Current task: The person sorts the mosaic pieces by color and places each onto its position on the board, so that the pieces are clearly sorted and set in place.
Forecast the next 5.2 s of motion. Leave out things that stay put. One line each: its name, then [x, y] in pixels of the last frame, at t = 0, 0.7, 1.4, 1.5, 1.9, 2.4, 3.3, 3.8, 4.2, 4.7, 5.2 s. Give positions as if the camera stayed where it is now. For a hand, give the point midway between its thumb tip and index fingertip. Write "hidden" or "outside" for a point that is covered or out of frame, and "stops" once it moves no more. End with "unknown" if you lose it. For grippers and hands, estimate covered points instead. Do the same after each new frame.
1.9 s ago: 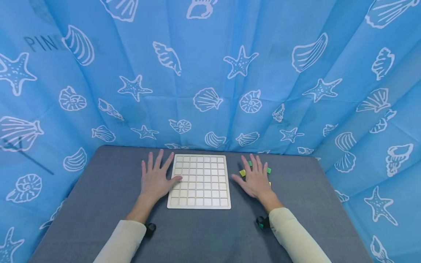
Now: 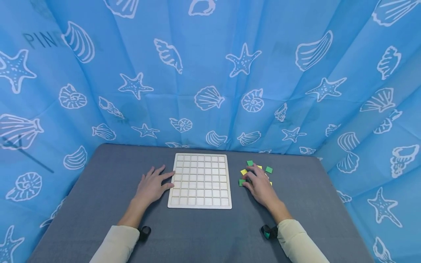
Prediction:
green square mosaic tile: [241, 183] [239, 175] [231, 170] [228, 170] [221, 170] [213, 168] [192, 166] [183, 168] [178, 170] stops
right hand: [247, 182] [245, 176] [236, 168] [234, 168] [227, 167] [218, 166] [197, 164] [188, 166] [183, 168] [183, 171] [183, 171]

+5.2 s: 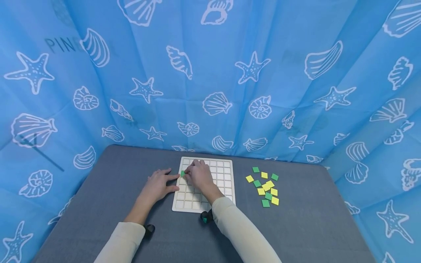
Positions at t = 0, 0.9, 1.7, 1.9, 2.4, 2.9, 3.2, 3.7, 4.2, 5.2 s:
right hand: [188, 174] [191, 170] [204, 172] [210, 171] [223, 172] [234, 174] unknown

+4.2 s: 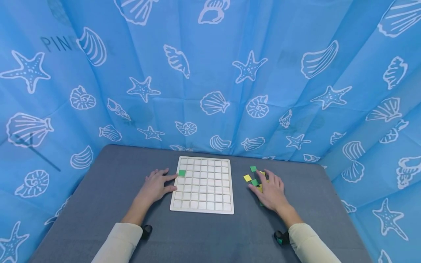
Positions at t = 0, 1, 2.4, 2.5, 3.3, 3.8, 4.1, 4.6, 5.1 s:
green square mosaic tile: [255, 183] [255, 182] [242, 174] [240, 174] [227, 172] [218, 171] [213, 171] [203, 171] [194, 171]
right hand: [257, 178] [259, 181] [246, 173] [245, 172] [232, 170] [223, 169] [218, 169] [208, 169] [200, 169]

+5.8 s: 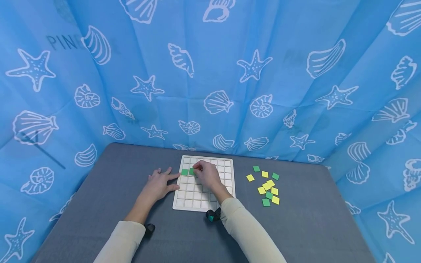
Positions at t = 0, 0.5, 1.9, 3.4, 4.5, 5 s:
right hand: [197, 169] [197, 171] [201, 172] [224, 173] [249, 170] [259, 169]

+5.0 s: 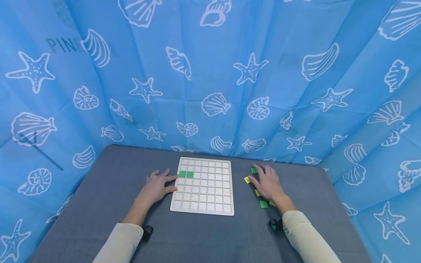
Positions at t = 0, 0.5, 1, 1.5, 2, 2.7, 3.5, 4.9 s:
green square mosaic tile: [254, 170] [254, 170] [254, 174] [251, 172] [242, 171] [228, 172] [214, 174] [197, 173]
right hand: [257, 171] [258, 171] [259, 175] [257, 173] [247, 172] [233, 171] [219, 172] [201, 172]

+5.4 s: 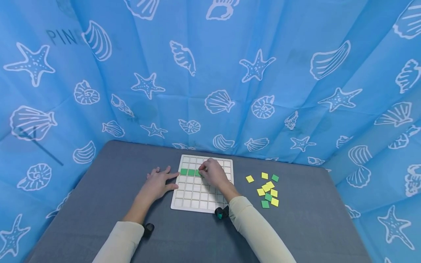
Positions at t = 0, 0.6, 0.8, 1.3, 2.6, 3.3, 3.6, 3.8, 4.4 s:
right hand: [203, 172] [203, 175] [203, 173] [206, 168] [227, 173] unknown

